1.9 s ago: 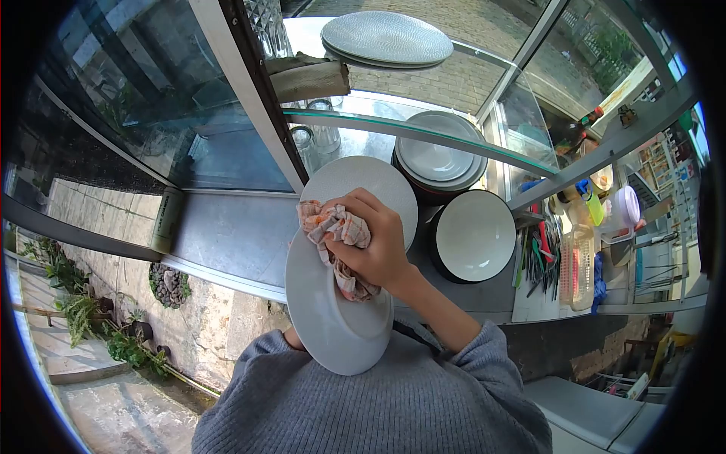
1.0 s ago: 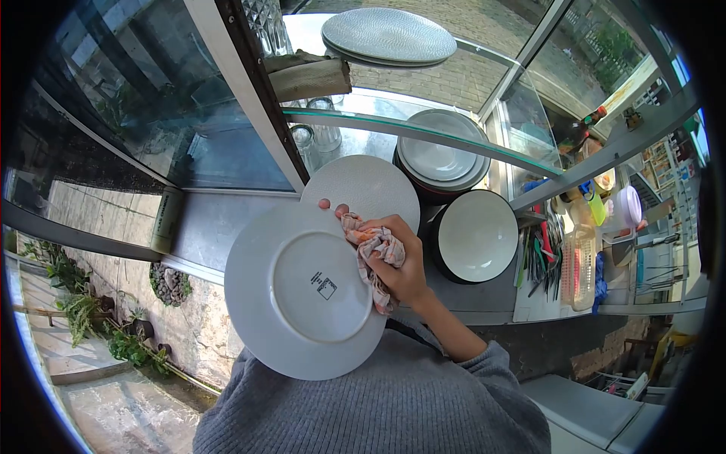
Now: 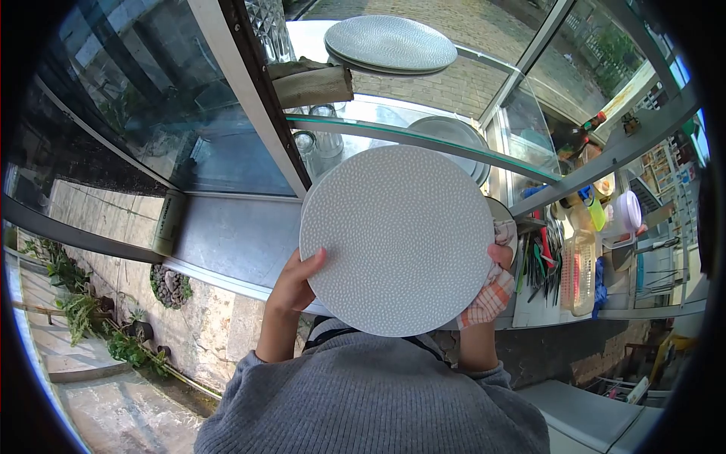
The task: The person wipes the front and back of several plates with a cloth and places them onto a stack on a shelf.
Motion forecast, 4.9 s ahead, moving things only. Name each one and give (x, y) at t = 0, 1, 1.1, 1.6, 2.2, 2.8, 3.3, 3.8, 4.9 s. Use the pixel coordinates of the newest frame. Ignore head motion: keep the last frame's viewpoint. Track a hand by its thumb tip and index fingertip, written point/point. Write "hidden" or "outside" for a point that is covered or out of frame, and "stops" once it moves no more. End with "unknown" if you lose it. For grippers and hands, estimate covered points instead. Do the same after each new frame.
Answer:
white textured plate: (397, 239) (376, 239) (380, 245) (373, 238) (375, 237) (381, 237) (363, 235) (384, 244) (367, 251)
orange checked cloth: (490, 293) (412, 228) (389, 238) (409, 234) (411, 225) (421, 221) (382, 270) (362, 279) (412, 226)
left hand: (320, 244)/(331, 226) (318, 265)/(334, 271) (328, 262)/(342, 270) (316, 260)/(324, 275) (329, 271)/(334, 275) (337, 283)/(342, 271) (312, 271)/(324, 276) (331, 280)/(338, 285) (319, 293)/(321, 292)
right hand: (492, 255)/(479, 217) (390, 247)/(401, 216) (374, 253)/(388, 220) (388, 252)/(403, 218) (387, 239)/(406, 208) (397, 230)/(415, 204) (368, 279)/(377, 251) (350, 287)/(362, 255) (391, 238)/(411, 209)

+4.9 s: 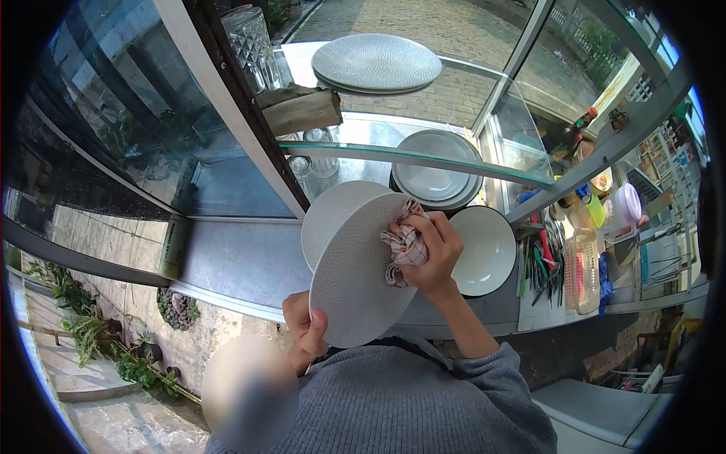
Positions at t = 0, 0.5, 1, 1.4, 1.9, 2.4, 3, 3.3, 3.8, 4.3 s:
white textured plate: (363, 270) (359, 267) (367, 262) (365, 279) (352, 267) (353, 262) (368, 232) (375, 169) (389, 77) (377, 58)
orange checked cloth: (405, 243) (380, 300) (356, 312) (408, 243) (373, 295) (352, 322) (452, 322) (486, 257) (449, 134) (429, 117)
left hand: (318, 312)/(322, 311) (313, 305)/(319, 309) (321, 303)/(326, 305) (329, 318)/(330, 309) (303, 310)/(307, 311) (289, 293)/(304, 304) (254, 257)/(295, 231) (263, 244)/(325, 219) (275, 239)/(321, 234) (284, 239)/(327, 237)
right hand: (386, 256)/(403, 226) (368, 301)/(378, 281) (346, 313)/(356, 288) (390, 254)/(404, 226) (360, 302)/(370, 280) (345, 328)/(351, 298) (433, 279)/(424, 270) (460, 184)/(439, 170) (432, 76)/(417, 70) (425, 73)/(412, 87)

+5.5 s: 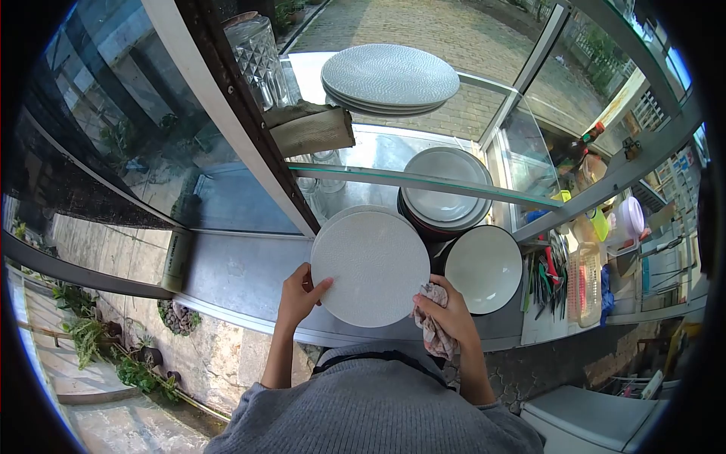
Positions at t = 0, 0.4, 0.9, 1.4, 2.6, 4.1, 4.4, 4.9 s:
white textured plate: (370, 269) (370, 281) (361, 291) (348, 293) (371, 281) (357, 286) (360, 275) (377, 276)
orange checked cloth: (434, 323) (448, 329) (442, 340) (430, 341) (351, 290) (386, 253) (337, 330) (342, 303)
left hand: (331, 279)/(320, 280) (320, 284)/(317, 276) (313, 298)/(308, 281) (302, 299)/(298, 279) (308, 294)/(311, 258) (303, 298)/(311, 261) (288, 286)/(302, 256) (310, 288)/(321, 259)
right hand: (416, 299)/(426, 282) (432, 306)/(432, 295) (419, 320)/(426, 312) (405, 324)/(411, 314) (351, 292)/(361, 259) (374, 262)/(380, 237) (344, 331)/(334, 313) (342, 308)/(341, 281)

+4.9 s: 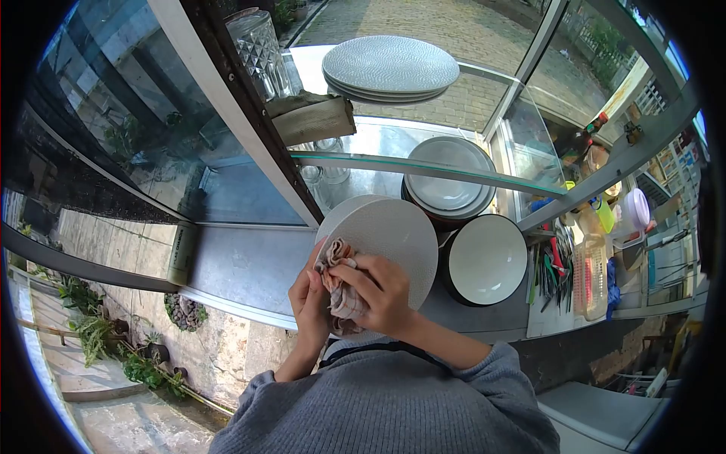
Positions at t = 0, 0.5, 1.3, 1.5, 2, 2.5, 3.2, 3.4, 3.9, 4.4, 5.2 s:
white textured plate: (378, 261) (359, 273) (364, 266) (357, 268) (358, 268) (355, 267) (353, 266) (357, 261) (360, 268) (357, 267) (361, 260)
orange checked cloth: (343, 288) (391, 237) (345, 318) (366, 291) (374, 286) (382, 274) (396, 262) (355, 297) (352, 250) (342, 261) (337, 280)
left hand: (311, 273)/(323, 245) (306, 281)/(314, 251) (300, 275)/(311, 249) (302, 274)/(310, 249) (303, 272)/(309, 248) (301, 270)/(305, 247) (305, 270)/(307, 251) (305, 271)/(309, 252) (309, 281)/(315, 256) (301, 289)/(312, 255) (302, 287)/(310, 251)
right hand: (343, 294)/(341, 266) (384, 250)/(390, 223) (340, 331)/(337, 306) (368, 308)/(358, 283) (371, 299)/(368, 273) (379, 284)/(379, 257) (393, 264)/(401, 235) (353, 306)/(352, 276) (348, 258)/(356, 224) (334, 270)/(340, 240) (333, 286)/(339, 256)

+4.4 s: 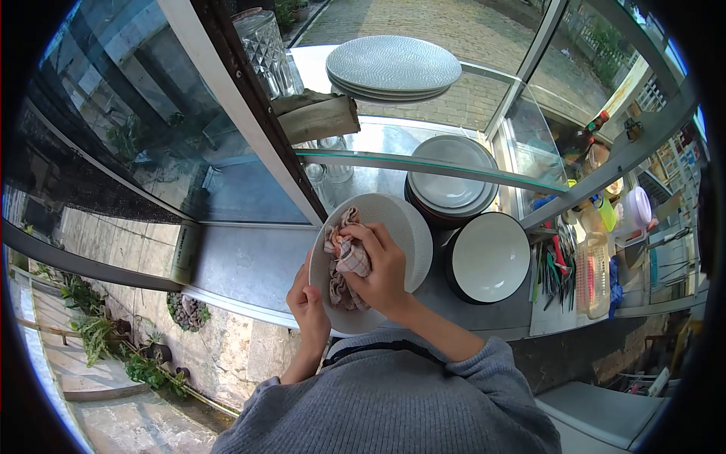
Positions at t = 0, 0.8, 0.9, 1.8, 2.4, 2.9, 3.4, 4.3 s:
white textured plate: (362, 263) (365, 257) (364, 256) (366, 258) (370, 256) (373, 254) (368, 260) (365, 250)
orange checked cloth: (347, 258) (342, 276) (343, 301) (372, 279) (372, 291) (357, 290) (380, 229) (351, 293)
left hand: (306, 286)/(317, 252) (307, 283)/(314, 248) (302, 280)/(312, 248) (320, 278)/(319, 244) (331, 276)/(327, 241) (341, 277)/(330, 240) (344, 275)/(327, 240) (333, 277)/(320, 241)
right hand: (339, 267)/(345, 236) (338, 282)/(344, 252) (338, 305)/(339, 280) (367, 290)/(366, 264) (368, 299)/(367, 271) (350, 294)/(357, 263) (373, 237)/(383, 209) (346, 299)/(349, 268)

